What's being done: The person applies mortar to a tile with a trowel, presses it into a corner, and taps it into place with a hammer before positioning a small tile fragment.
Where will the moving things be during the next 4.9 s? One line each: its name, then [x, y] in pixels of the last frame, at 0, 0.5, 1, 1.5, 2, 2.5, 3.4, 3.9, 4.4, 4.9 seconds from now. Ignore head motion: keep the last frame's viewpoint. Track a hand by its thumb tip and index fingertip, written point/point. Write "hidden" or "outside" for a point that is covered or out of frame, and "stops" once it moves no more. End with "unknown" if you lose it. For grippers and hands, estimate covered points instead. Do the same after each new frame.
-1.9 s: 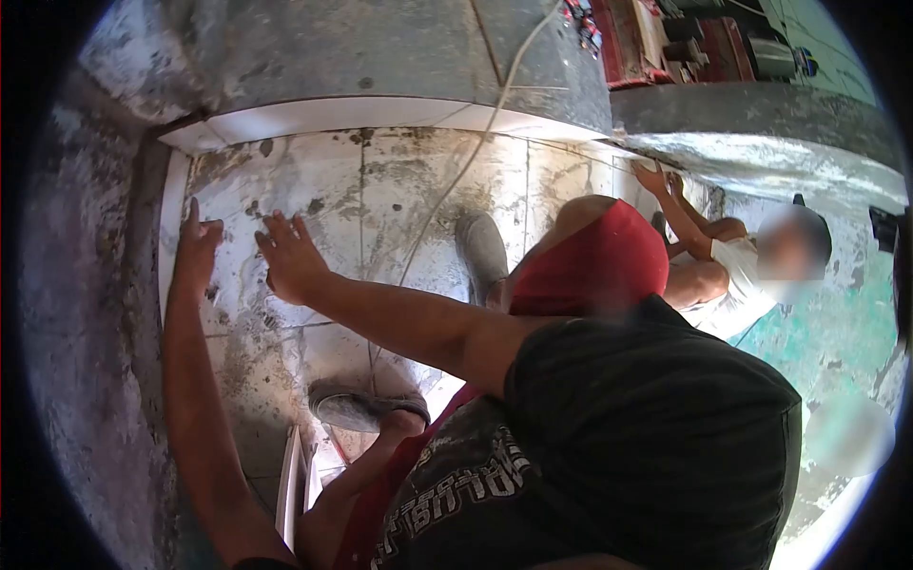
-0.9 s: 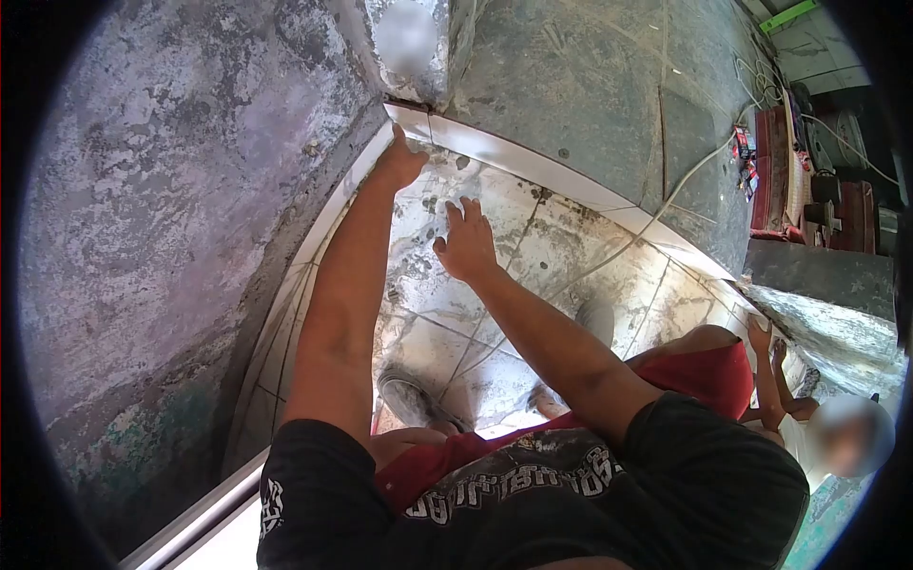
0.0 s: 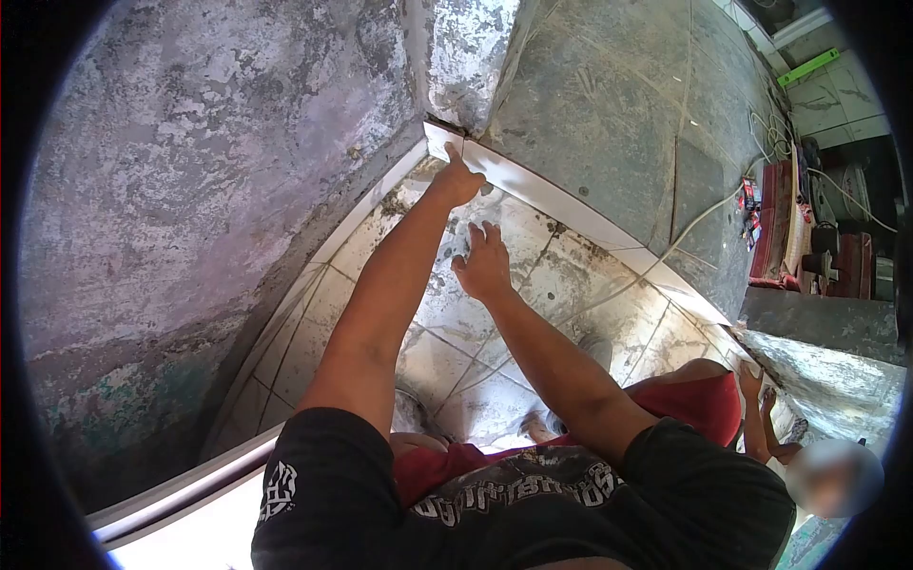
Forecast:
right hand: [458, 258]/[476, 225] [461, 255]/[479, 221] [458, 258]/[475, 224] [455, 258]/[472, 225] [456, 224]/[450, 197] [450, 185]/[441, 168] [509, 190]/[489, 163] [558, 153]/[561, 121] stops

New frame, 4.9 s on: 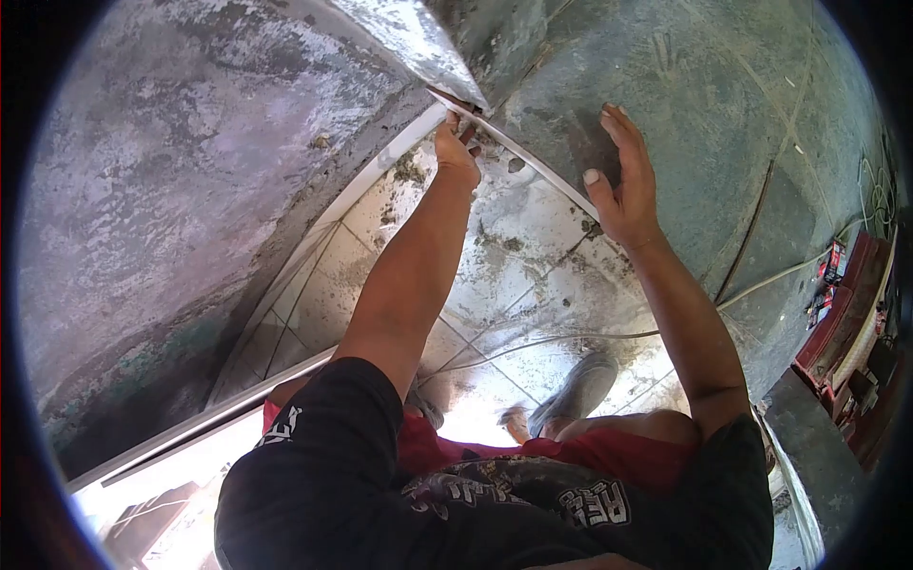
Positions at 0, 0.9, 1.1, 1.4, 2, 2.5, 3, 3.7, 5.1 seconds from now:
left hand: [455, 122]/[459, 105] [435, 127]/[445, 115] [447, 127]/[464, 116] [438, 124]/[451, 114] [463, 130]/[470, 118] [463, 121]/[480, 111] [434, 95]/[452, 90] [463, 118]/[454, 107] [454, 213]/[465, 188]

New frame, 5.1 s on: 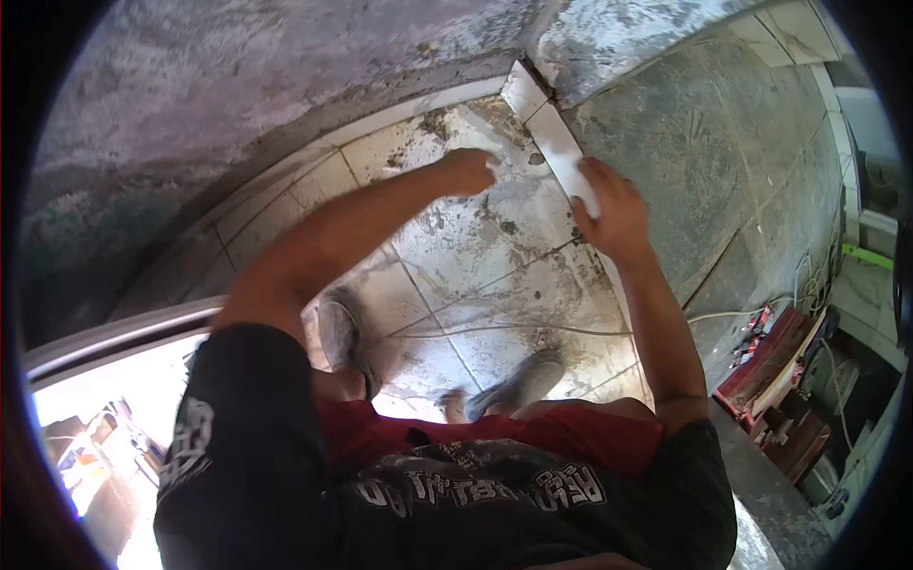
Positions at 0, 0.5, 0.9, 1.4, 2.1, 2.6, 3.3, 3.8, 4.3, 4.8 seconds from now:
left hand: [485, 178]/[496, 160] [429, 218]/[448, 203] [419, 211]/[435, 196] [424, 211]/[440, 195] [425, 200]/[440, 185] [415, 201]/[426, 188] outside unknown
right hand: [578, 200]/[585, 161] [511, 139]/[513, 115] [514, 144]/[511, 119] [505, 125]/[507, 94] [529, 160]/[533, 141] [545, 242]/[550, 231] outside/[617, 546] outside outside outside

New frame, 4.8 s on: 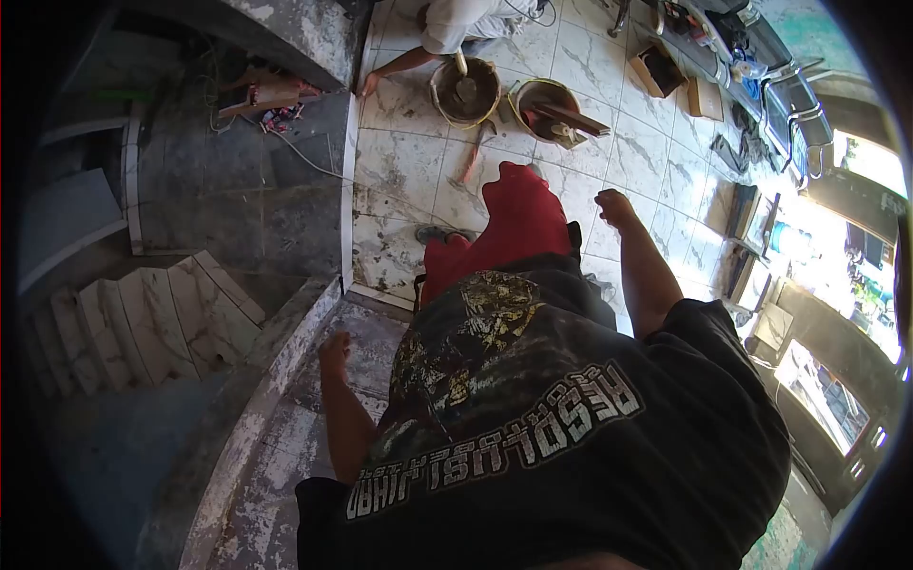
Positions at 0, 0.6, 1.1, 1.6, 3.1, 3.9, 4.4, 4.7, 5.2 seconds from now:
claw hammer with orange handle: [472, 158] [472, 158] [472, 158] [460, 169] [365, 258] stops
left hand: [339, 329]/[346, 336] [447, 271]/[449, 274] [491, 263]/[493, 263] [469, 270]/[471, 266] [361, 253]/[360, 247] stops
right hand: [592, 206]/[592, 198] [569, 156]/[565, 152] [496, 160]/[491, 153] [469, 156]/[467, 157] [313, 258]/[307, 258] [312, 253]/[308, 254] [311, 253]/[307, 256] [311, 252]/[307, 255] [333, 265]/[328, 272]

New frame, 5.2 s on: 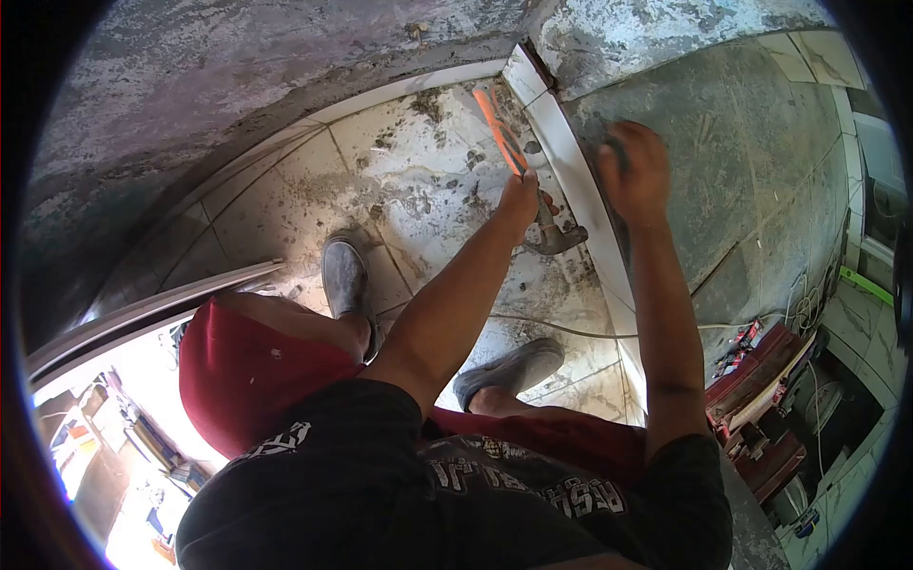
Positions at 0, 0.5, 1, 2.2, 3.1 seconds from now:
claw hammer with orange handle: [516, 164] [515, 163] [517, 166] [528, 185] [531, 180]
left hand: [531, 172]/[537, 183] [528, 168]/[535, 179] [532, 172]/[540, 182] [542, 193]/[550, 202] [546, 188]/[556, 194]
right hand: [611, 145]/[619, 121] [558, 112]/[552, 83] [550, 122]/[547, 86] stops

